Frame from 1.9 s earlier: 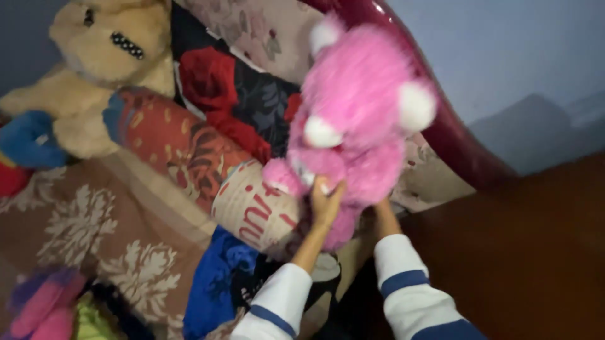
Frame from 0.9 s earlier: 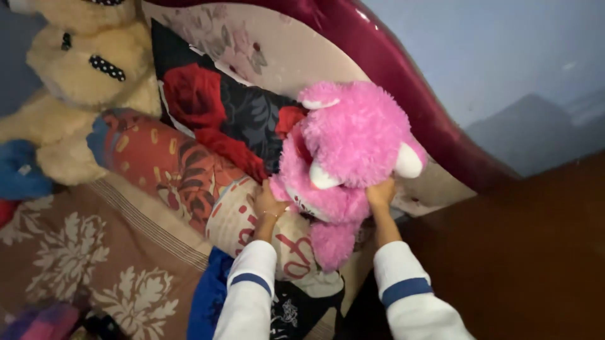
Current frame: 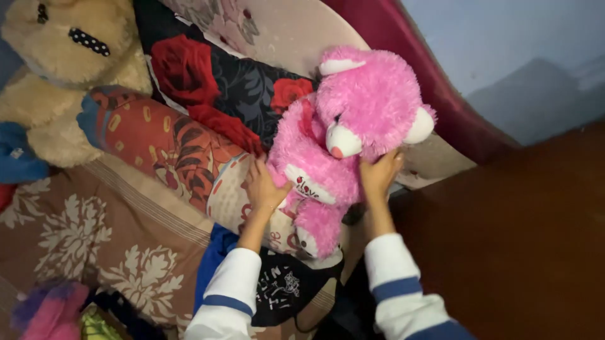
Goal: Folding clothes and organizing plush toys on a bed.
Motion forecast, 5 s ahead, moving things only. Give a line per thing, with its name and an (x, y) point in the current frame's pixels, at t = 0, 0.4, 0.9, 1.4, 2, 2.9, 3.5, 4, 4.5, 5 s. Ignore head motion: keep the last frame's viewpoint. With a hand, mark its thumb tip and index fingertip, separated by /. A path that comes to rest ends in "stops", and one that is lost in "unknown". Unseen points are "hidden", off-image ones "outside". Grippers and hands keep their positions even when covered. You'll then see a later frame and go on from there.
small pink and purple plush: (49, 312) (49, 312) (49, 312) (49, 312) (49, 312) outside (125, 244) (214, 182) (177, 181) (177, 181)
left hand: (291, 182)/(263, 152) (291, 195)/(290, 150) (274, 216)/(263, 186) (166, 323)/(123, 302) outside outside (130, 269)/(133, 261) (218, 243)/(202, 228) (162, 290)/(126, 284) outside
right hand: (364, 153)/(394, 137) (323, 171)/(342, 158) (296, 195)/(317, 170) (169, 323)/(158, 290) outside outside/(42, 337) (123, 279)/(126, 255) (227, 227)/(226, 196) (170, 280)/(157, 252) outside/(77, 331)

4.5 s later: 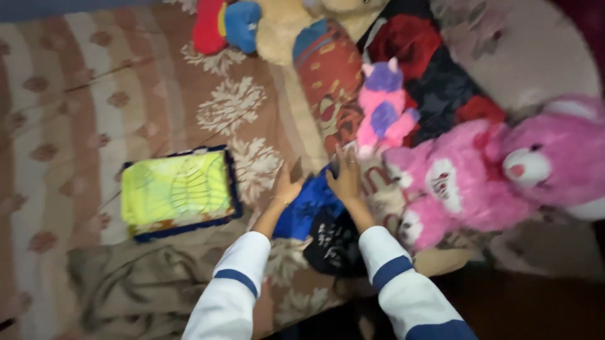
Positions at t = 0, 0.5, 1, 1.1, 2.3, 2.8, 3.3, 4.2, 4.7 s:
red and blue heart-headed plush: (223, 25) (223, 25) (223, 25) (223, 25) (235, 30) (236, 116) (270, 120) (434, 122) (598, 49)
left hand: (306, 174)/(287, 153) (250, 180)/(229, 152) (236, 164)/(211, 136) (236, 151)/(213, 126) (262, 101)/(255, 84) (235, 120)/(242, 123) (283, 142)/(259, 125) (410, 180)/(407, 144) (514, 127)/(524, 81)
right hand: (326, 169)/(338, 142) (262, 187)/(266, 156) (251, 165)/(254, 134) (255, 146)/(255, 116) (260, 45)/(260, 37) (268, 134)/(268, 127) (273, 161)/(292, 125) (418, 149)/(432, 144) (558, 78)/(571, 77)

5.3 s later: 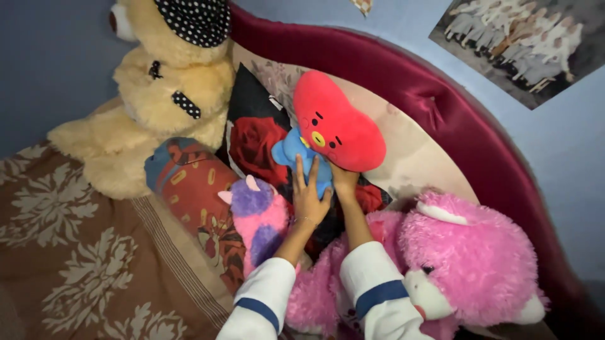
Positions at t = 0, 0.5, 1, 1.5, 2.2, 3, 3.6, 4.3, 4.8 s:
red and blue heart-headed plush: (326, 134) (347, 122) (352, 114) (352, 111) (288, 160) stops
blue fringed cloth: (261, 332) (261, 332) (261, 332) (261, 332) (261, 332) (247, 295) outside outside outside
left hand: (329, 189)/(316, 157) (324, 192)/(309, 154) (320, 203)/(305, 167) (315, 205)/(297, 168) (195, 305)/(167, 289) outside outside outside outside
right hand: (327, 156)/(334, 152) (331, 152)/(348, 142) (346, 139)/(357, 135) (337, 150)/(373, 135) (209, 307)/(244, 265) (219, 332)/(247, 307) outside outside outside

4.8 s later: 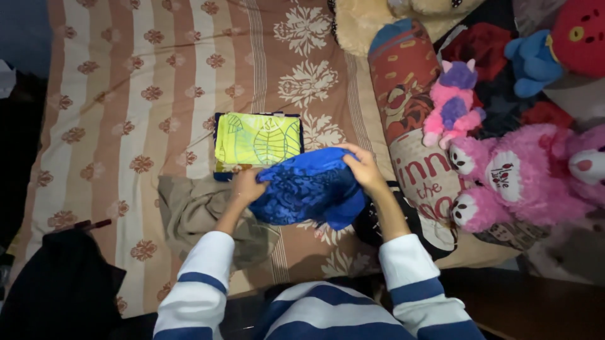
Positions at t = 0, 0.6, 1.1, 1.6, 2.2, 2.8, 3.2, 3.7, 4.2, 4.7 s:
blue fringed cloth: (307, 187) (317, 182) (319, 168) (319, 171) (316, 171) (350, 172) (353, 144) (331, 178) (342, 186) (342, 176)
left hand: (270, 183)/(266, 170) (273, 166)/(273, 154) (309, 150)/(315, 125) (312, 153)/(326, 130) (269, 150)/(282, 138) (293, 130)/(301, 123) (291, 140)/(300, 132) (294, 196)/(293, 189) (333, 232)/(331, 209) (339, 204)/(341, 191)
right hand: (343, 157)/(334, 149) (349, 178)/(353, 154) (353, 184)/(350, 160) (331, 182)/(346, 162) (371, 164)/(363, 161) (403, 151)/(396, 141) (404, 172)/(400, 158) (347, 210)/(347, 196) (377, 175)/(383, 174) (394, 155)/(395, 157)

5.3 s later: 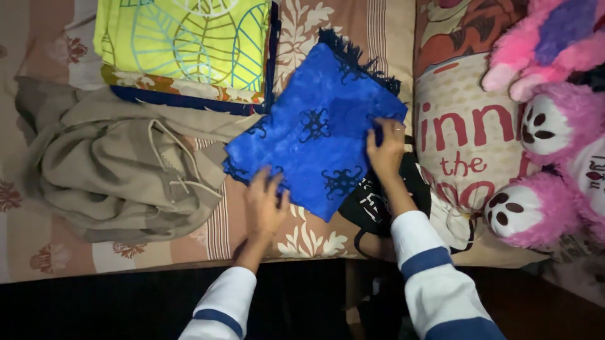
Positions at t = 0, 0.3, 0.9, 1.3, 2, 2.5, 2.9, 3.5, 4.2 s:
blue fringed cloth: (321, 130) (318, 130) (314, 142) (319, 147) (356, 101) (323, 147) (328, 146) (327, 140) (252, 120)
left hand: (292, 196)/(288, 180) (264, 160)/(227, 138) (278, 139)/(265, 119) (291, 140)/(272, 122) (282, 80)/(269, 63) (269, 171)/(260, 158) (276, 145)/(267, 139) (288, 145)/(272, 145) (169, 96)/(173, 83)
right hand: (372, 131)/(378, 119) (348, 117)/(355, 98) (352, 159)/(374, 163) (345, 160)/(356, 158) (429, 115)/(425, 101) (357, 186)/(358, 178) (377, 159)/(378, 158) (367, 160)/(386, 164) (344, 135)/(345, 118)

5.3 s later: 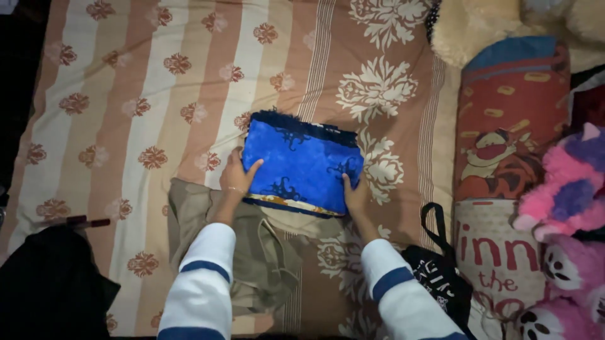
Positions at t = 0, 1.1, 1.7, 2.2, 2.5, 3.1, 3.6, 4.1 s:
blue fringed cloth: (301, 162) (327, 145) stops
black printed tote bag: (440, 283) (440, 283) (440, 283) (466, 258) (473, 255) (459, 293) outside outside
left hand: (263, 161)/(241, 148) (296, 173)/(283, 144) (345, 194)/(335, 162) (431, 265)/(437, 238) (465, 279)/(457, 260) (408, 235)/(405, 238) (314, 328)/(329, 317) outside
right hand: (342, 173)/(354, 167) (320, 182)/(344, 156) (372, 198)/(394, 179) (463, 270)/(490, 260) (483, 271)/(517, 273) (415, 319)/(431, 291) outside/(396, 322) outside

